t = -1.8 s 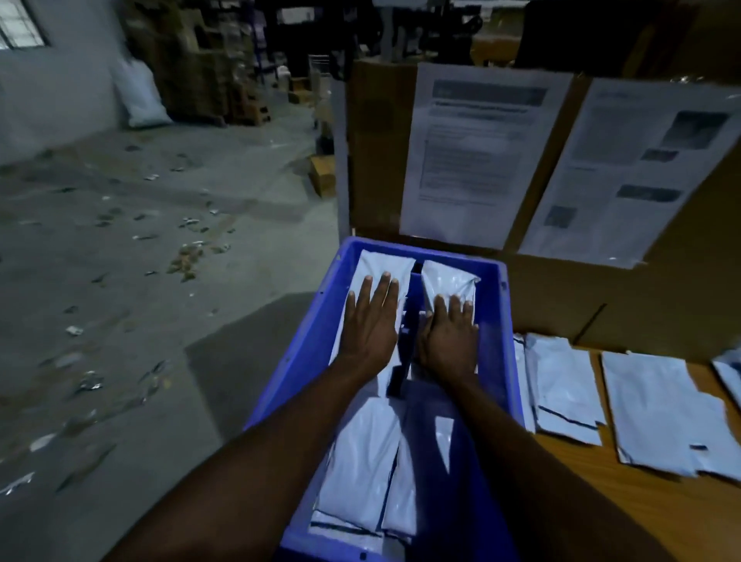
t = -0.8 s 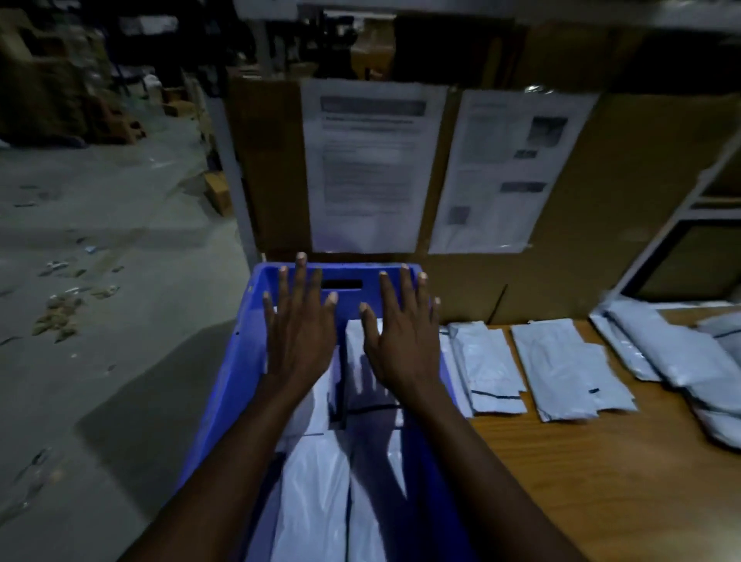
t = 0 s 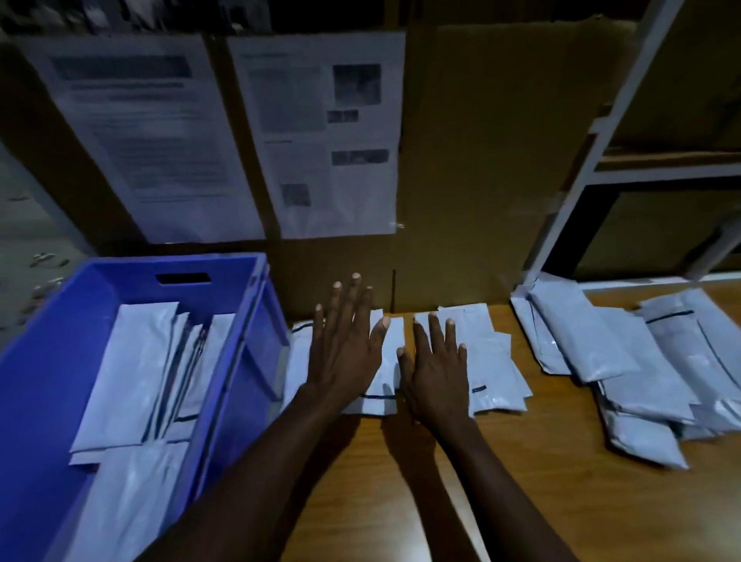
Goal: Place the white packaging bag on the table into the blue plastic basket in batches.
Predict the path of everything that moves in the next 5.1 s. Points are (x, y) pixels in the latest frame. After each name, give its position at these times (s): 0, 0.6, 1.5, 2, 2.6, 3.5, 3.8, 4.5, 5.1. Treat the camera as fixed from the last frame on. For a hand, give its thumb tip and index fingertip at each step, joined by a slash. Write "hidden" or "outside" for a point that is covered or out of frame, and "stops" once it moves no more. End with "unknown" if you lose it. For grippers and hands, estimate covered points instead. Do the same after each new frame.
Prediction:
white packaging bag: (368, 359) (368, 359) (369, 356) (311, 255) (84, 304) (128, 372) stops
white packaging bag: (443, 362) (443, 362) (449, 354) (420, 280) (158, 272) (202, 362) stops
left hand: (383, 318)/(365, 286) (399, 349)/(375, 328) (383, 347)/(372, 331) (323, 265)/(313, 226) (110, 306)/(94, 250) (161, 362)/(149, 331) (134, 326)/(126, 297) (345, 322)/(322, 282) (402, 376)/(374, 350)
right hand: (405, 347)/(419, 323) (414, 374)/(432, 348) (433, 371)/(441, 346) (401, 299)/(411, 266) (133, 289)/(164, 252) (177, 374)/(209, 340) (150, 326)/(182, 289) (363, 341)/(380, 308) (434, 376)/(453, 348)

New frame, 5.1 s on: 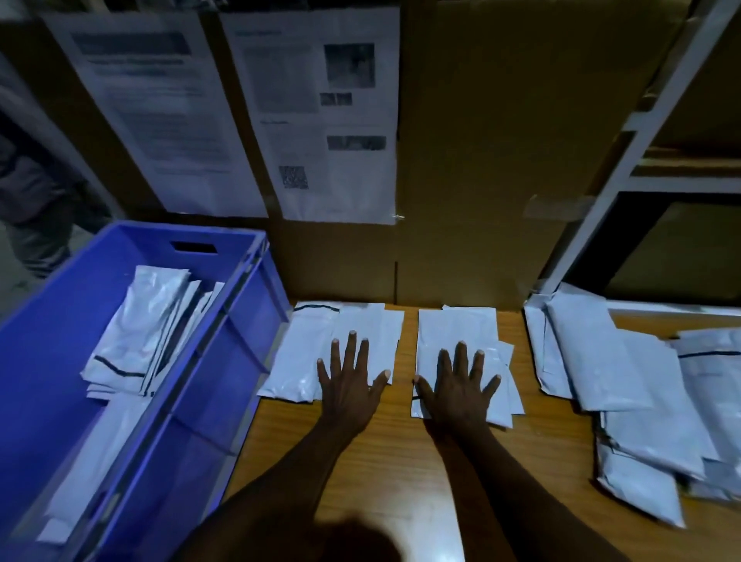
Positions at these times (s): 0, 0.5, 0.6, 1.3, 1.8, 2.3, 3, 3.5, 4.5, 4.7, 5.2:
white packaging bag: (353, 353) (353, 353) (353, 353) (350, 365) (189, 273) (71, 286) (129, 335) stops
white packaging bag: (454, 359) (454, 359) (454, 359) (452, 365) (355, 279) (124, 272) (195, 317) stops
left hand: (384, 370)/(362, 339) (377, 359)/(362, 348) (379, 363)/(366, 344) (360, 369)/(358, 340) (193, 289)/(191, 251) (95, 298)/(85, 250) (156, 335)/(150, 305) (119, 305)/(116, 274) (379, 361)/(368, 330) (397, 355)/(382, 331) (402, 352)/(384, 326)
right hand: (417, 375)/(445, 349) (432, 382)/(455, 354) (432, 385)/(456, 359) (439, 390)/(450, 359) (330, 320)/(348, 284) (84, 302)/(119, 268) (169, 351)/(195, 322) (127, 327)/(160, 288) (419, 368)/(436, 339) (452, 368)/(467, 345) (463, 371)/(480, 345)

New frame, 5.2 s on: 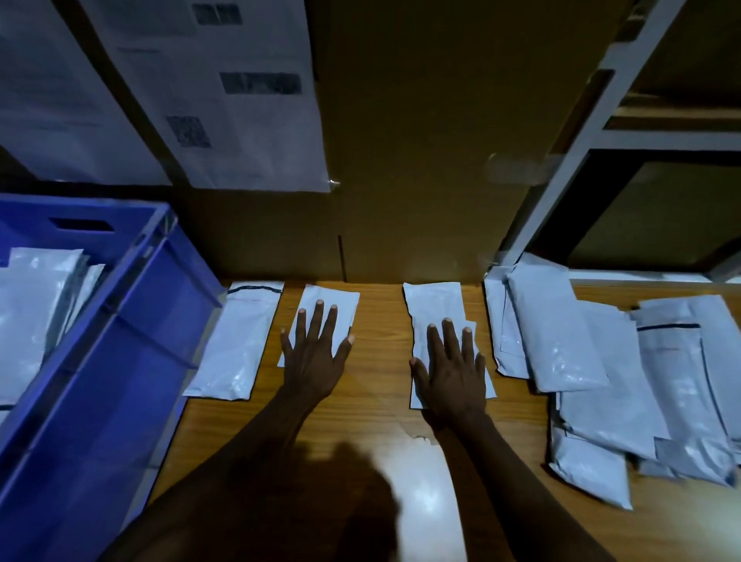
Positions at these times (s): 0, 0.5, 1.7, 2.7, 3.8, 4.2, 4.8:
white packaging bag: (320, 326) (320, 329) outside (29, 339) stops
white packaging bag: (447, 364) (449, 358) outside (79, 342) (79, 342) hidden hidden
left hand: (349, 337)/(331, 308) (340, 343)/(331, 318) outside (51, 338)/(38, 295) (170, 290)/(165, 230) (403, 332)/(390, 295) (487, 349)/(458, 317)
right hand: (415, 356)/(435, 326) (429, 358)/(440, 334) outside (56, 336)/(109, 302) (270, 325)/(311, 279) (436, 332)/(455, 307) (527, 330)/(545, 304)

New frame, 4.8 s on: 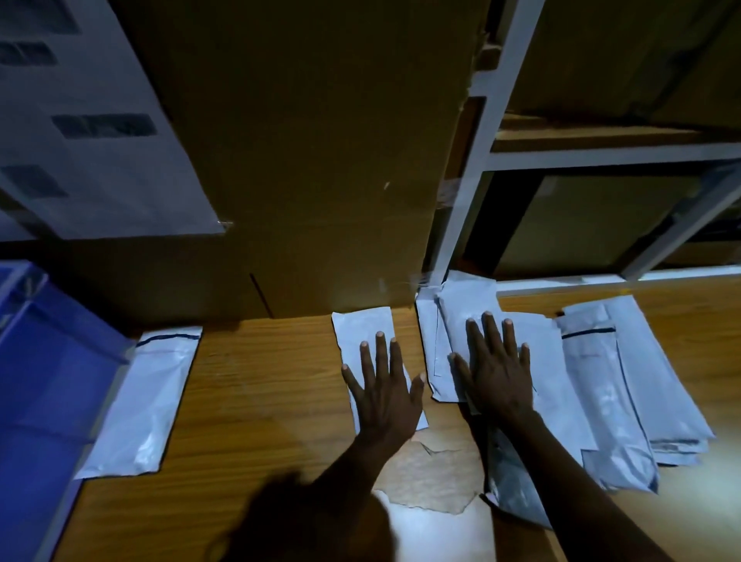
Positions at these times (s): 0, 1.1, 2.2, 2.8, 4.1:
white packaging bag: (375, 365) (256, 333) outside outside outside
white packaging bag: (480, 342) (379, 339) outside outside outside
left hand: (420, 376)/(390, 344) (283, 353)/(274, 305) outside outside (107, 444)/(98, 364)
right hand: (454, 352)/(473, 322) (349, 356)/(370, 314) outside outside (148, 471)/(225, 384)

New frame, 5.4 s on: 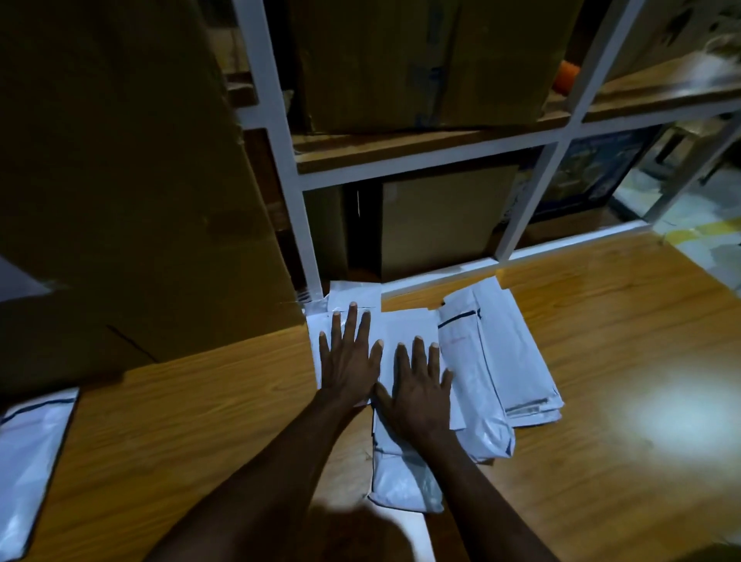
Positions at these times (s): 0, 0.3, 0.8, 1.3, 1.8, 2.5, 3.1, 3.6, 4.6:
white packaging bag: (353, 336) (353, 336) (345, 351) (274, 345) outside outside outside outside outside
white packaging bag: (417, 371) (417, 371) (414, 372) (394, 365) outside outside outside outside outside
left hand: (383, 335)/(364, 306) (380, 341)/(367, 315) (356, 380)/(355, 337) (294, 363)/(286, 324) outside outside outside outside outside
right hand: (373, 380)/(402, 349) (388, 385)/(406, 353) (407, 391)/(412, 364) (381, 372)/(388, 339) outside outside outside outside outside

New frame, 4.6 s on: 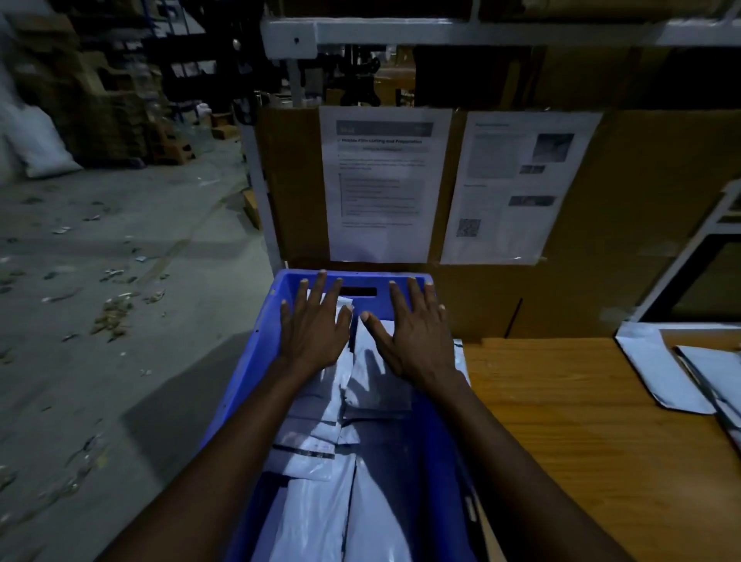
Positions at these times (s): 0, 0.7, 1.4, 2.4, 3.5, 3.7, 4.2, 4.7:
white packaging bag: (718, 377) (718, 377) (718, 377) (723, 391) (659, 296) (593, 294) (374, 331) (302, 295)
white packaging bag with black stripe: outside outside outside outside outside (705, 301) (490, 310) (400, 293)
left hand: (347, 304)/(335, 276) (720, 366)/(678, 329) outside outside (739, 323)/(703, 289) (680, 333)/(644, 294) (461, 366)/(416, 321) (351, 308)/(320, 280)
right hand: (367, 310)/(395, 278) outside outside outside outside/(738, 288) (704, 313)/(684, 278) (492, 331)/(474, 291) (398, 304)/(390, 277)

